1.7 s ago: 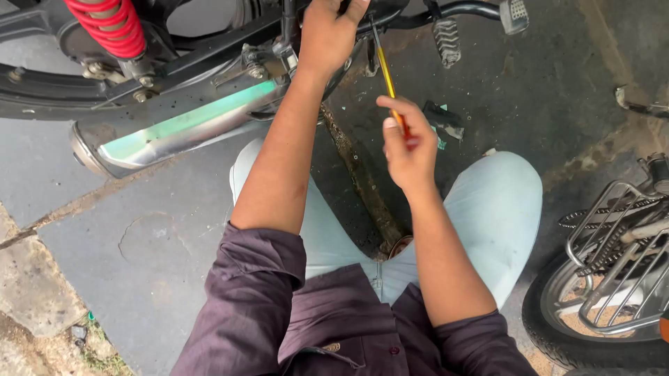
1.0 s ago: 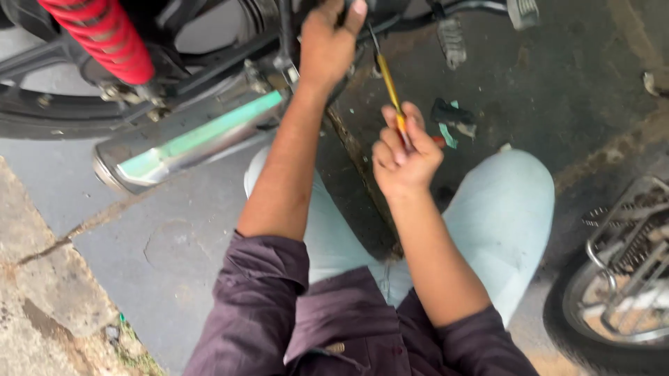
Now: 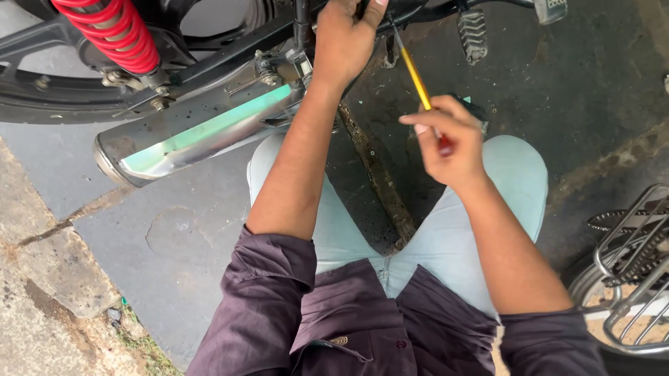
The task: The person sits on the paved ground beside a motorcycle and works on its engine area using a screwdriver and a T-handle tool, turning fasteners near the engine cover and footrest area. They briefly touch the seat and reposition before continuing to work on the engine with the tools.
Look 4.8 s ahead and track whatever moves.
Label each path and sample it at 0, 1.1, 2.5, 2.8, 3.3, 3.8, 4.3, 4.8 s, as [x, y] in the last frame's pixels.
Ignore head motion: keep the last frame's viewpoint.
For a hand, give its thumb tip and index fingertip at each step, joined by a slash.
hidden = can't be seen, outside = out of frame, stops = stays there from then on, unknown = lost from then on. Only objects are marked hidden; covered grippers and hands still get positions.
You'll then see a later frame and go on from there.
yellow screwdriver with red T-handle: [422, 94] [424, 104] [404, 107] [420, 99] [435, 99] [413, 105] [405, 103] [415, 124]
left hand: outside/[374, 1] outside outside/[376, 11] outside/[356, 16] outside/[362, 19] outside/[364, 20] outside [387, 7]/[364, 10]
right hand: [417, 126]/[408, 119] [426, 144]/[425, 135] [396, 148]/[396, 151] [436, 131]/[442, 129] [424, 140]/[415, 138] [408, 143]/[397, 144] [398, 146]/[389, 149] [423, 153]/[411, 144]

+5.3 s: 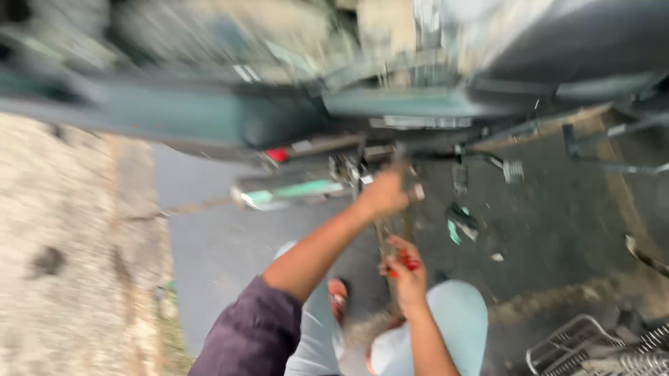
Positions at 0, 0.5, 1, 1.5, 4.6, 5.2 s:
yellow screwdriver with red T-handle: [405, 245] [418, 228] [421, 256] [356, 246] [320, 13] [320, 13]
left hand: [415, 179]/[391, 140] outside outside outside outside unknown
right hand: [388, 256]/[391, 235] [315, 245]/[326, 219] [222, 270]/[254, 231] [150, 132]/[208, 131] [32, 7]/[59, 47] unknown

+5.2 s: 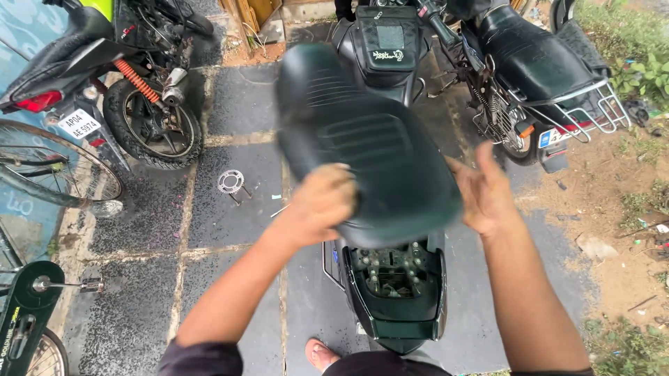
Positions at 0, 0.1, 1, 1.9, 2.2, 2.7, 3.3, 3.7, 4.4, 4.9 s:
black motorcycle seat: [366, 151] [390, 155] [408, 224] [400, 196] [401, 222] [393, 212] [392, 203] [389, 197] stops
left hand: [347, 243]/[348, 205] [367, 236]/[376, 207] [376, 237]/[370, 237] [361, 210]/[366, 212] [359, 233]/[359, 235] [351, 232]/[345, 232] [366, 234]/[343, 221] [371, 239]/[350, 221] [399, 237]/[391, 216] [391, 213]/[378, 189]
right hand: [481, 159]/[433, 159] [458, 193]/[449, 185] [460, 280]/[459, 250] [449, 238]/[447, 216] [458, 272]/[459, 248] [435, 261]/[440, 241] [407, 253]/[424, 234] [407, 240]/[420, 223] [399, 235]/[411, 214] [395, 208]/[414, 185]

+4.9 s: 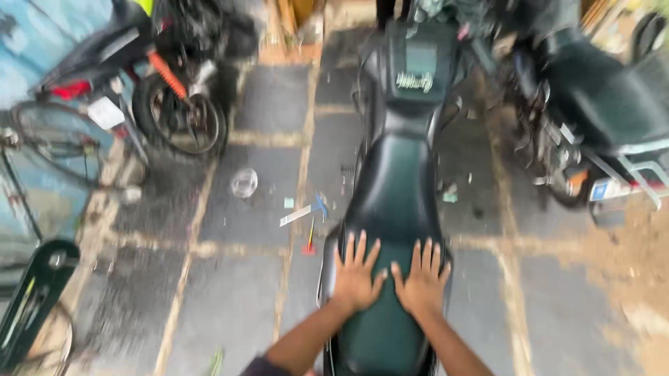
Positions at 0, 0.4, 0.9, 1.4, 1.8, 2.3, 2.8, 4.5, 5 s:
black motorcycle seat: [391, 248] [392, 249] [391, 249] [386, 254] [390, 251] [387, 249] [406, 253] hidden hidden
left hand: [386, 274]/[376, 241] [382, 254]/[352, 228] [373, 248]/[334, 241] [364, 255]/[328, 244] [359, 264]/[334, 244] [360, 272]/[342, 257] [313, 251]/[316, 243] [361, 177]/[357, 177] [363, 182]/[361, 178]
right hand: [393, 265]/[420, 241] [394, 263]/[420, 240] [407, 264]/[428, 243] [413, 258]/[443, 257] [422, 253]/[455, 265] [429, 253]/[454, 271] [435, 261]/[459, 278] unknown

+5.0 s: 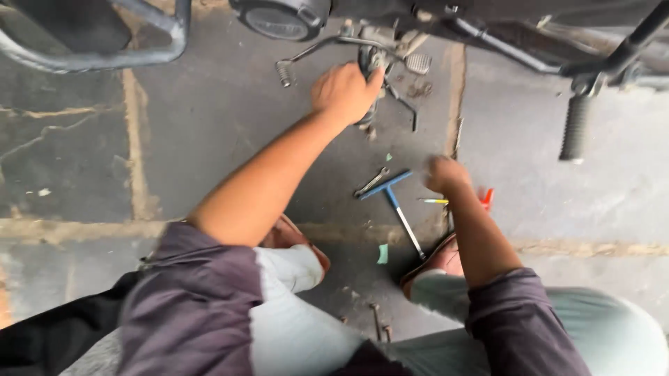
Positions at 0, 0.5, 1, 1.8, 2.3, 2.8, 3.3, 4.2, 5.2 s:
yellow screwdriver with red T-handle: [460, 202] [445, 174] [416, 156] [370, 205] [374, 210] [352, 193] stops
blue T-handle socket wrench: [400, 214] [400, 214] [400, 214] [383, 203] [408, 216] [418, 186] [463, 151] [293, 110] [308, 94]
left hand: [382, 75]/[356, 87] [389, 66]/[366, 79] [394, 63]/[366, 78] [392, 63]/[374, 79] [389, 69]/[378, 77] [386, 76]/[376, 81] [447, 185]/[442, 133] [318, 143]/[318, 85] [331, 182]/[332, 135]
right hand: [426, 184]/[433, 172] [442, 171]/[444, 162] [407, 144]/[407, 142] [374, 200]/[381, 194] [383, 194]/[383, 185] [395, 183]/[398, 155] [455, 159]/[477, 143] [339, 223]/[330, 177] [342, 193]/[338, 167]

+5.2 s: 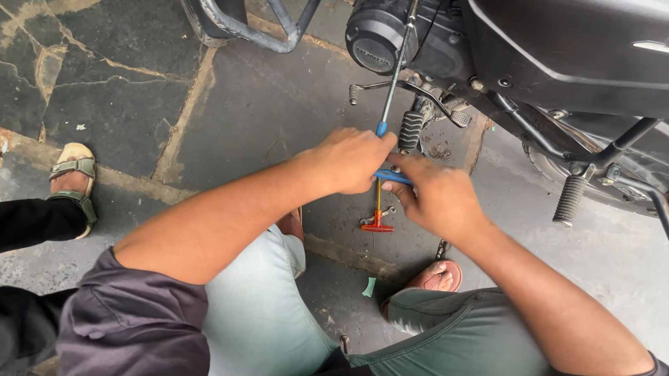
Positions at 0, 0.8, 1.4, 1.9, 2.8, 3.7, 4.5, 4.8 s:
blue T-handle socket wrench: [389, 102] [392, 106] [414, 72] [437, 41] [386, 15] [391, 52] [391, 46] [404, 30]
left hand: [371, 182]/[385, 145] [404, 175]/[415, 122] [409, 96]/[417, 54] [427, 37]/[423, 18] [392, 31]/[382, 9] [380, 60]/[396, 12] [393, 62]/[395, 28] [412, 53]/[407, 13]
right hand: [389, 184]/[392, 163] [393, 174]/[396, 142] [420, 161]/[428, 121] [412, 169]/[413, 143] [413, 187]/[410, 173] [410, 197]/[406, 178] [405, 203]/[401, 185] [406, 207]/[401, 189]

